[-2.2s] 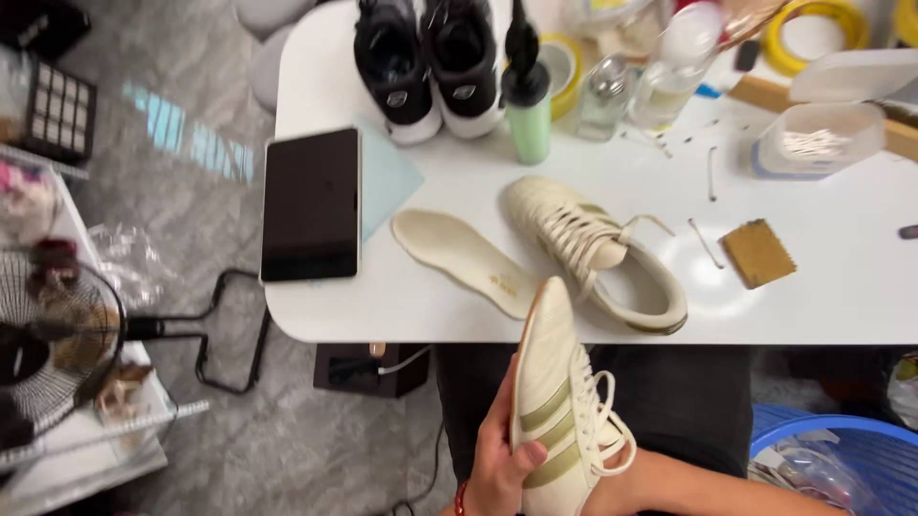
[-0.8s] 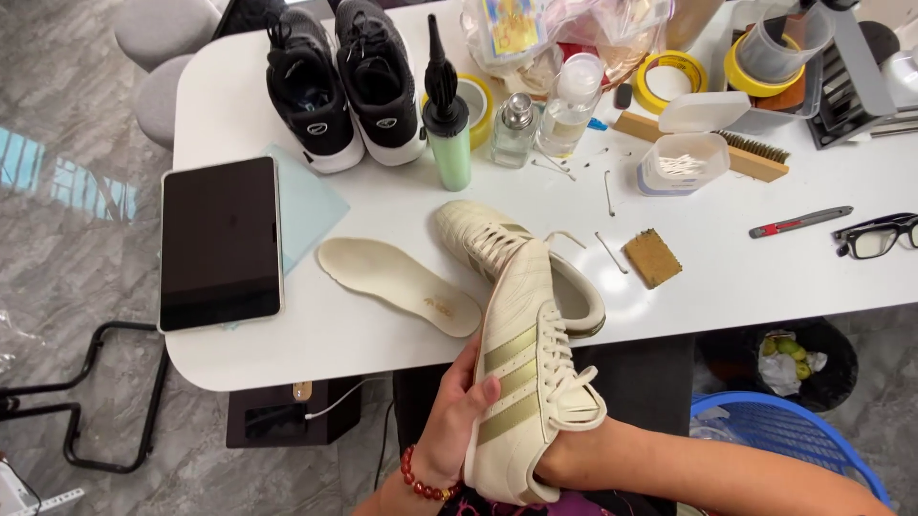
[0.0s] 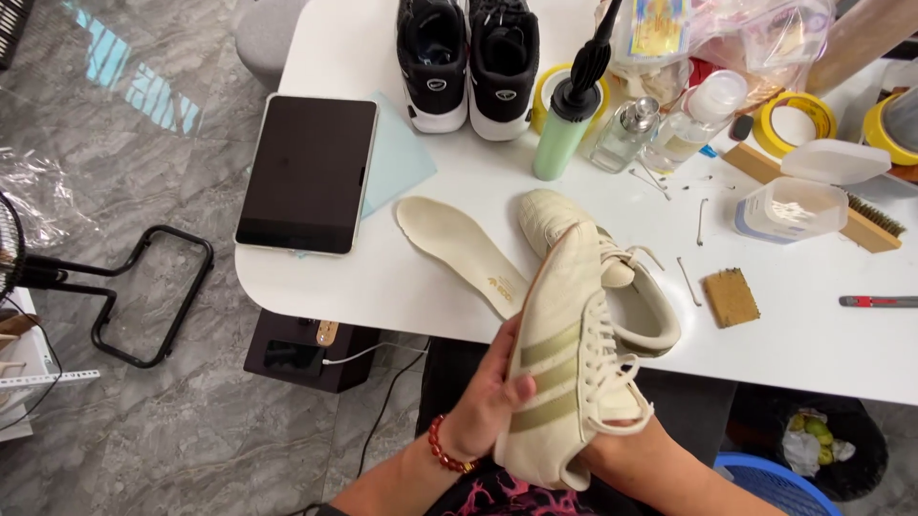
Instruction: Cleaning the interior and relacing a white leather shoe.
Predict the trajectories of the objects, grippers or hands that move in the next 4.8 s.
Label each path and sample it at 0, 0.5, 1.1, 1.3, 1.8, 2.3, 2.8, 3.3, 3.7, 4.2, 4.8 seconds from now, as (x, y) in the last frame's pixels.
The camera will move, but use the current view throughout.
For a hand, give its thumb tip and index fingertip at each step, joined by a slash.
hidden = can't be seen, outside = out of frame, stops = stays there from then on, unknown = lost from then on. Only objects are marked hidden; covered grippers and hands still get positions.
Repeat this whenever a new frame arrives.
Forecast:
cream leather sneaker with olive stripes: (559, 361) (507, 288) (454, 281) (457, 275) (379, 270) (438, 244) (465, 242) (491, 253) (496, 273) (505, 313) (492, 281)
cream shoelace: (611, 370) (516, 276) (489, 309) (501, 310) (369, 317) (460, 261) (486, 243) (510, 238) (510, 260) (523, 291) (514, 279)
left hand: (529, 372)/(544, 310) (445, 285)/(509, 273) (402, 353)/(460, 295) (425, 371)/(453, 295) (424, 339)/(457, 277) (402, 305)/(447, 247) (399, 303)/(448, 253) (430, 285)/(476, 248) (432, 284)/(486, 265) (442, 303)/(500, 292) (434, 298)/(489, 270)
right hand: (558, 423)/(538, 385) (592, 373)/(600, 357) (552, 397)/(556, 374) (535, 383)/(540, 344) (535, 316)/(546, 247) (563, 319)/(562, 276) (548, 329)/(569, 297) (539, 331)/(557, 306) (546, 339)/(552, 321) (594, 312)/(584, 314) (781, 362)/(668, 321)

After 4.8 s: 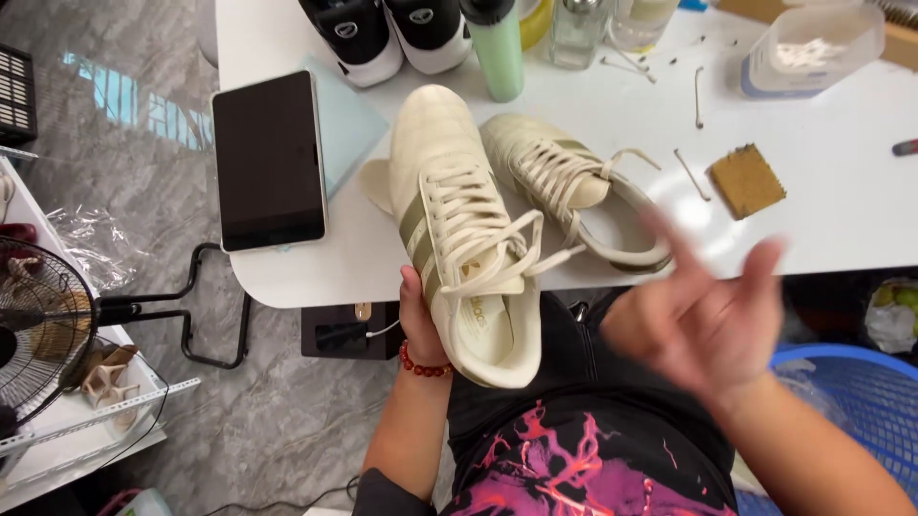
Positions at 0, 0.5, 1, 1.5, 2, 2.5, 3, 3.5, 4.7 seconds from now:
cream leather sneaker with olive stripes: (462, 236) (541, 304) (537, 324) (546, 312) (551, 309) (528, 274) (536, 303) (570, 304) (595, 345)
cream shoelace: (480, 229) (582, 320) (571, 339) (591, 327) (588, 310) (566, 293) (580, 309) (627, 320) (643, 338)
left hand: (401, 269)/(459, 225) (516, 385)/(476, 283) (506, 376)/(500, 287) (522, 343)/(518, 268) (527, 349)/(515, 276) (496, 327)/(486, 242) (473, 316)/(498, 206) (496, 304)/(531, 210) (482, 361)/(508, 250)
right hand: (789, 257)/(639, 241) (543, 385)/(511, 345) (553, 404)/(514, 384) (552, 390)/(515, 364) (543, 395)/(526, 347) (581, 362)/(550, 341) (604, 352)/(580, 338) (653, 368)/(629, 346) (700, 426)/(676, 378)

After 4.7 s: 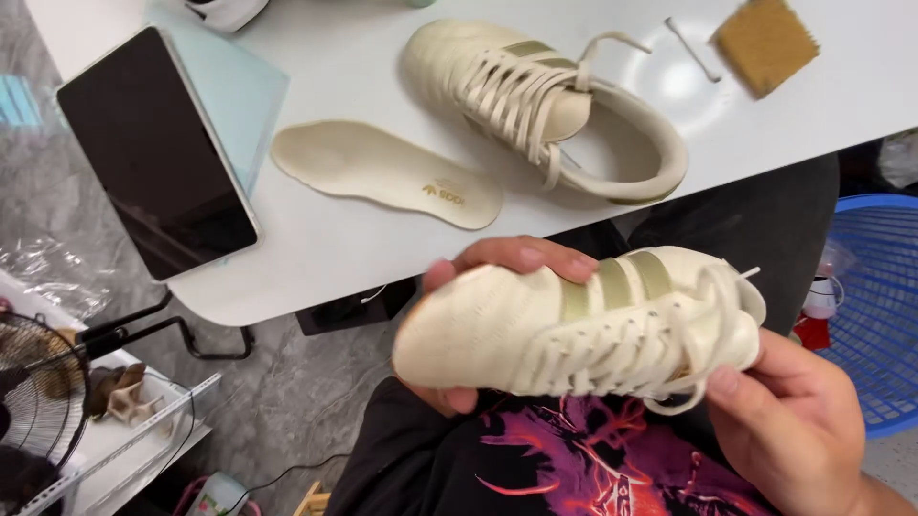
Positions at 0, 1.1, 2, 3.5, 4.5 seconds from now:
cream leather sneaker with olive stripes: (581, 330) (487, 338) (546, 346) (443, 328) (359, 252)
cream shoelace: (638, 351) (519, 361) (596, 398) (462, 297) (400, 248)
left hand: (446, 412)/(441, 272) (387, 372)/(407, 252) (465, 419)/(481, 243) (337, 309)/(399, 226) (330, 327)/(404, 220)
right hand: (711, 373)/(678, 322) (541, 370)/(496, 353) (534, 416)/(506, 400) (579, 427)/(527, 399) (525, 423)/(481, 390)

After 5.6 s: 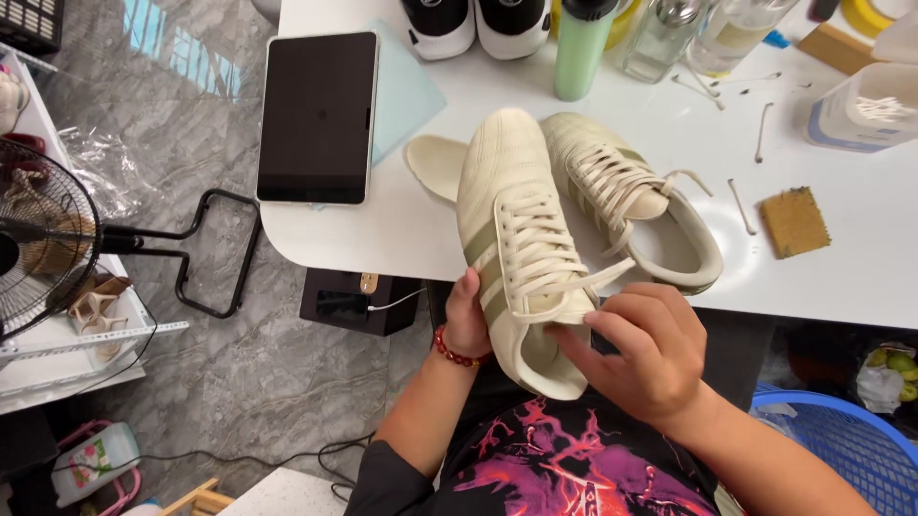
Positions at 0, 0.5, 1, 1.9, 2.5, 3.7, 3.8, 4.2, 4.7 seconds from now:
cream leather sneaker with olive stripes: (524, 251) (503, 262) (513, 295) (522, 288) (489, 297) (487, 276) (485, 275) (482, 288) (497, 294)
cream shoelace: (542, 255) (520, 253) (525, 315) (531, 278) (518, 306) (511, 284) (511, 285) (506, 293) (525, 306)
left hand: (464, 271)/(524, 235) (455, 276)/(509, 244) (455, 311)/(549, 275) (471, 306)/(525, 274) (451, 332)/(494, 280) (443, 322)/(495, 272) (440, 318)/(492, 268) (433, 327)/(489, 276) (457, 348)/(492, 288)
right hand: (564, 324)/(589, 310) (581, 349)/(588, 327) (593, 368)/(601, 313) (598, 340)/(600, 321) (628, 397)/(614, 395) (599, 360)/(602, 349) (614, 374)/(618, 375) (646, 349)/(658, 327) (575, 345)/(574, 334)

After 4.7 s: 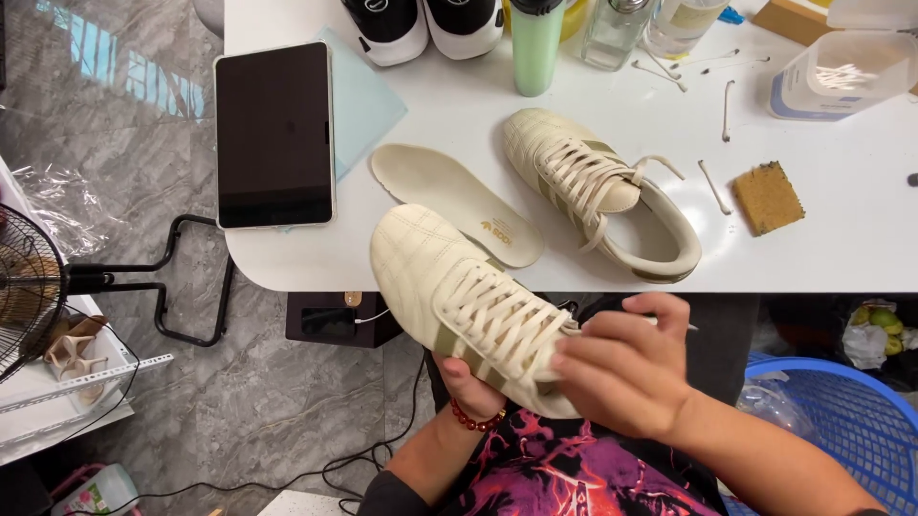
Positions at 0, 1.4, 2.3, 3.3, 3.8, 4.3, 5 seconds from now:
cream leather sneaker with olive stripes: (480, 308) (543, 335) (515, 277) (499, 249) (498, 262) stops
cream shoelace: (509, 322) (546, 334) (528, 272) (504, 235) (498, 242) (505, 233) (501, 245)
left hand: (445, 365)/(478, 298) (501, 347)/(557, 309) (472, 278)/(501, 237) (469, 248)/(464, 224) (531, 267)/(534, 258) (486, 188)/(499, 200) (497, 217)/(505, 223)
right hand: (564, 358)/(561, 348) (605, 409)/(618, 328) (588, 326)/(580, 311) (558, 282)/(566, 284) (497, 232)/(512, 254) (549, 251)/(561, 214) (511, 267)/(520, 243)

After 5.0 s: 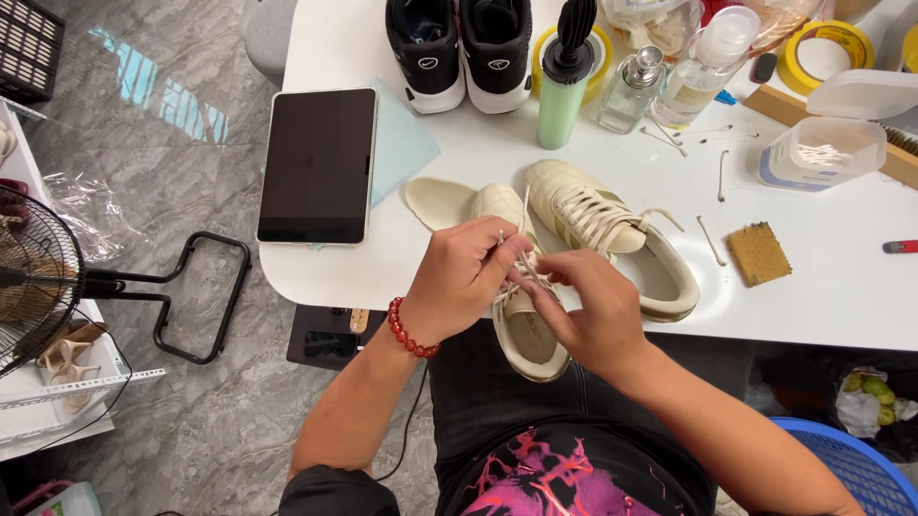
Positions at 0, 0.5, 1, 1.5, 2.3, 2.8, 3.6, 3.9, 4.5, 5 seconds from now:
cream shoelace: (519, 267) (508, 260) (516, 259) (516, 268) (510, 262) (500, 265) (502, 254) (510, 256) (513, 260) (508, 267)
left hand: (519, 239)/(525, 247) (488, 259)/(495, 229) (472, 278)/(471, 219) (524, 303)/(503, 285) (505, 285)/(497, 281) (512, 288)/(510, 274) (516, 275)/(511, 258) (517, 274)/(505, 266) (516, 285)/(506, 284) (501, 286)/(486, 283)
right hand: (526, 289)/(537, 266) (528, 274)/(533, 267) (516, 229)/(528, 228) (539, 286)/(538, 262) (537, 277)/(542, 261) (530, 270)/(522, 258) (514, 272)/(512, 250) (538, 257)/(533, 254) (540, 244)/(527, 234) (521, 303)/(523, 282)

